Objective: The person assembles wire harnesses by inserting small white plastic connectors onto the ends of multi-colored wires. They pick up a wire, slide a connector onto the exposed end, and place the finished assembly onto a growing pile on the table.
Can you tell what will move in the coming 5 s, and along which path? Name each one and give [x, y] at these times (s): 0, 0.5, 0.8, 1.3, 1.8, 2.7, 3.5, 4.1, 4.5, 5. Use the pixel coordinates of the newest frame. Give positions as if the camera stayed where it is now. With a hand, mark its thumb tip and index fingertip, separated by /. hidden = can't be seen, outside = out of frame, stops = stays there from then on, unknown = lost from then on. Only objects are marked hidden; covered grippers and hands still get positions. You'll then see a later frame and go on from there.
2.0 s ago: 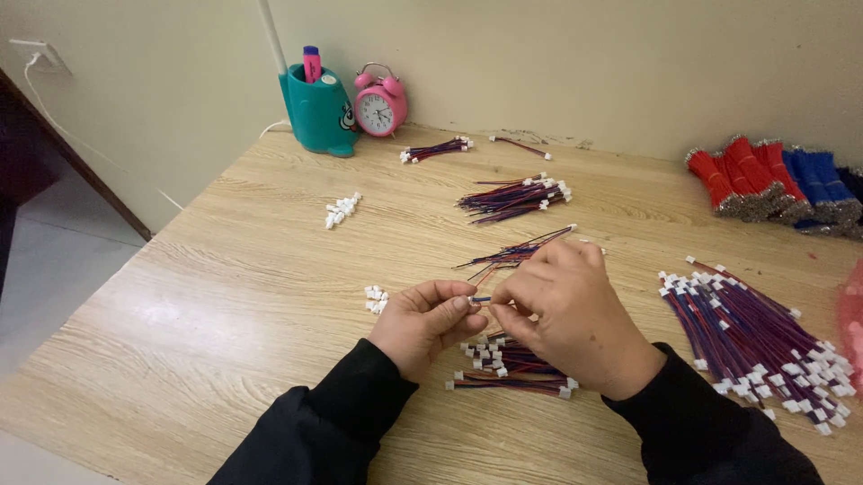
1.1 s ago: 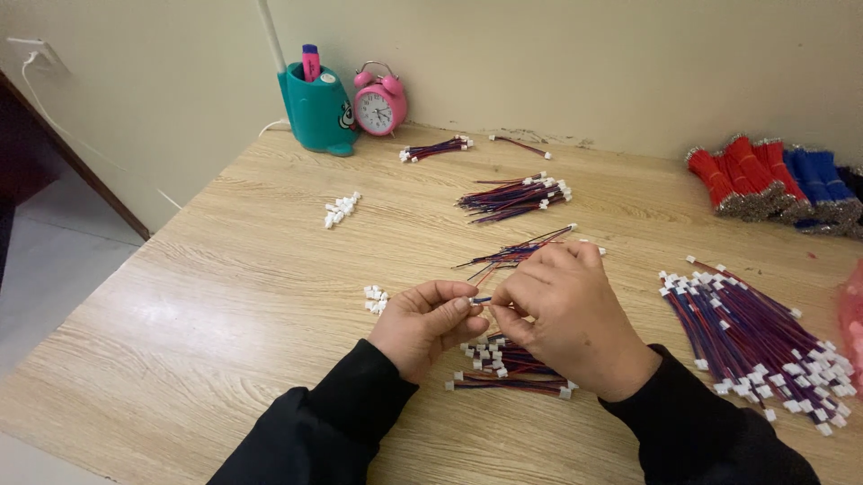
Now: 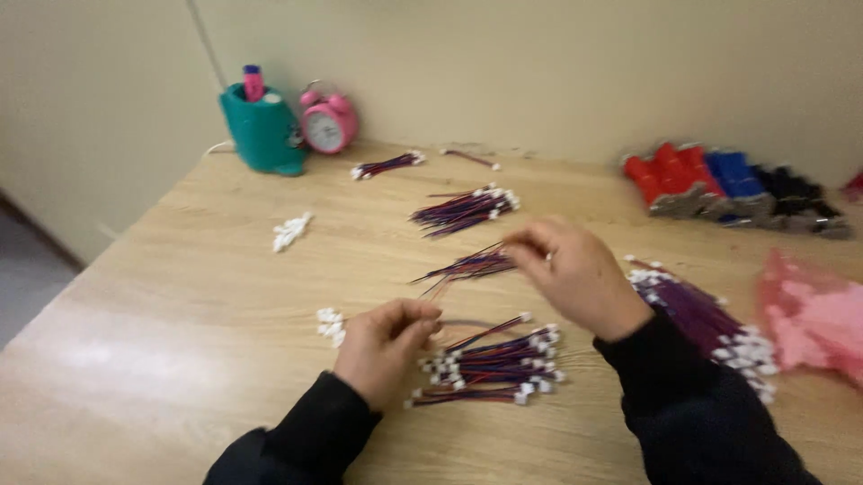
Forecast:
multi-colored wire harness with white end: hidden hidden [490, 243] [515, 233] [484, 343] [522, 336] [461, 298] [454, 303] [453, 315] [454, 317]
left hand: [432, 323]/[437, 316] [427, 325]/[437, 316] [422, 321]/[430, 305] [392, 298]/[398, 276] [499, 351]/[497, 312] [451, 344]/[463, 343] [436, 300]/[440, 302] [435, 307]/[438, 312] stops
right hand: [507, 251]/[506, 251] [522, 229]/[510, 223] [526, 241]/[520, 240] [553, 236]/[553, 216] [512, 348]/[503, 323] [589, 337]/[581, 317] [472, 297]/[479, 315] [464, 303]/[460, 297] [460, 313]/[468, 325] [461, 315]/[466, 332]

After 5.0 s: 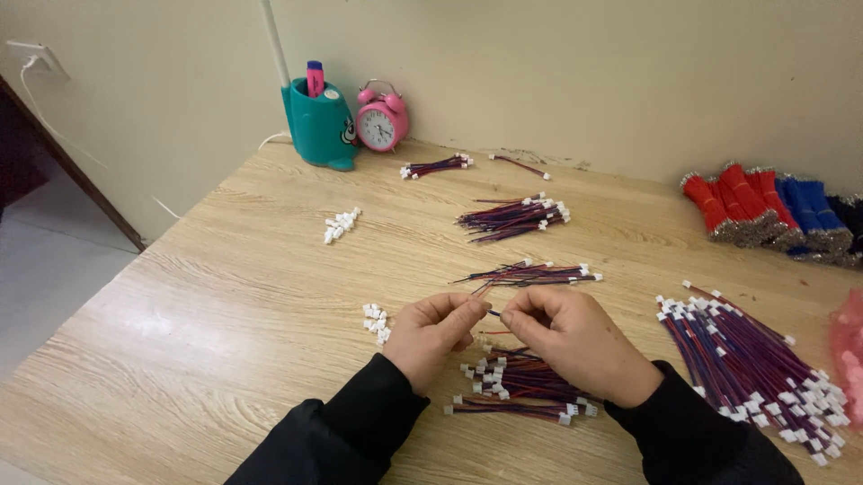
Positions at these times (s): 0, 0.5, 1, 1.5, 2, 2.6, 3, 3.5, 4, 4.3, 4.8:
multi-colored wire harness with white end: [498, 315] [498, 316] [498, 315] [498, 315] [500, 315] [499, 317] [490, 329] [496, 321] [496, 329] stops
small white plastic connector: hidden hidden hidden hidden hidden hidden hidden [468, 315] [476, 324] [479, 330] [478, 332]
left hand: [483, 304]/[482, 313] [476, 305]/[485, 311] [481, 310]/[481, 315] [482, 311]/[484, 316] [481, 312]/[486, 311] [412, 276]/[411, 259] [422, 323]/[415, 306] [465, 322]/[470, 308] [468, 322]/[479, 320] [471, 328]/[481, 326] [472, 328]/[483, 326]
right hand: [506, 314]/[509, 331] [506, 317]/[510, 332] [507, 317]/[511, 332] [508, 317]/[510, 329] [509, 317]/[512, 330] [509, 323]/[507, 326] [498, 335]/[499, 340] [507, 330]/[505, 334] stops

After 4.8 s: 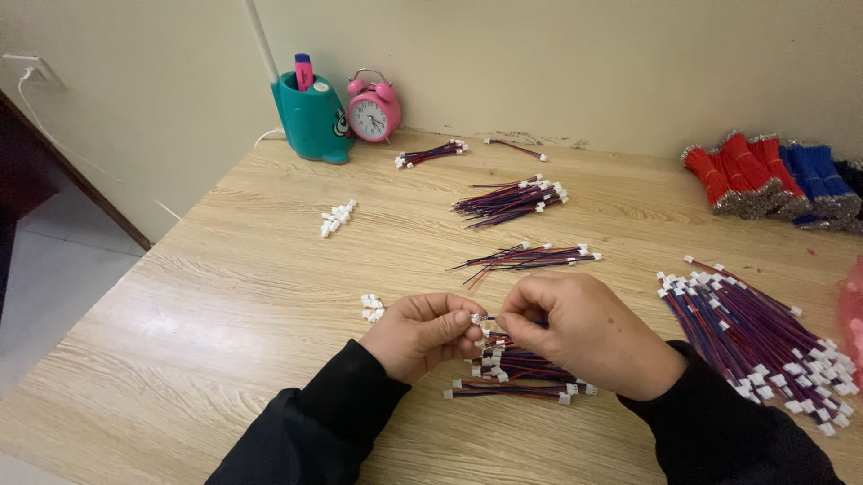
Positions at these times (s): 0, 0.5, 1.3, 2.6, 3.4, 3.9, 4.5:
multi-colored wire harness with white end: [494, 318] [494, 319] [495, 325] [477, 306] stops
left hand: [470, 314]/[481, 312] [470, 315]/[481, 314] [474, 319]/[482, 318] [458, 296]/[469, 298] [461, 303]/[469, 298] stops
right hand: [501, 321]/[510, 324] [502, 325]/[511, 328] [499, 330]/[509, 333] [476, 326]/[477, 327] [491, 310]/[500, 317] [488, 303]/[498, 312] [485, 312]/[493, 315]

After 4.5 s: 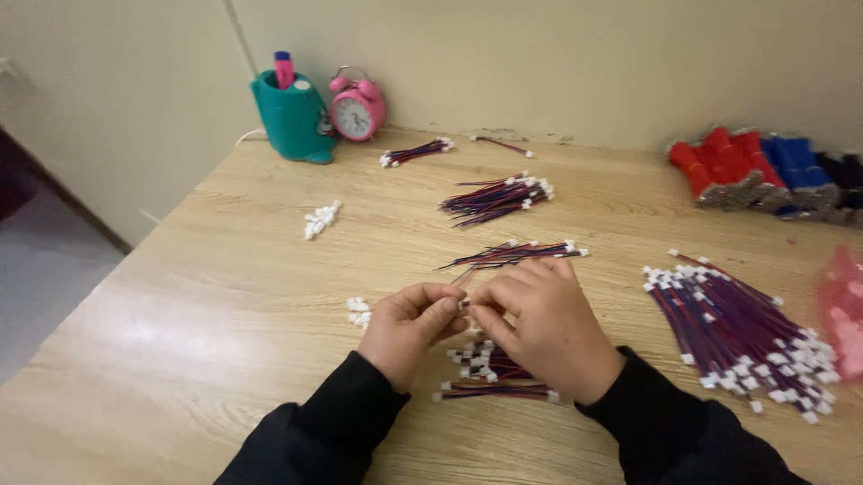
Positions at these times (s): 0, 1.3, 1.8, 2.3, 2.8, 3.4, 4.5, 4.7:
multi-colored wire harness with white end: hidden [549, 237] [464, 287] [492, 264] [476, 312] [477, 296] [477, 302] [477, 303]
left hand: [454, 303]/[457, 296] [449, 298]/[455, 281] [477, 305]/[456, 258] [448, 285]/[455, 285] [467, 313]/[469, 321] [461, 301]/[463, 297] [460, 301]/[467, 298] [468, 304]/[471, 306]
right hand: [473, 310]/[481, 313] [597, 211]/[595, 199] [499, 271]/[497, 258] [537, 250]/[539, 230] [478, 316]/[482, 314] [487, 302]/[494, 318] stops

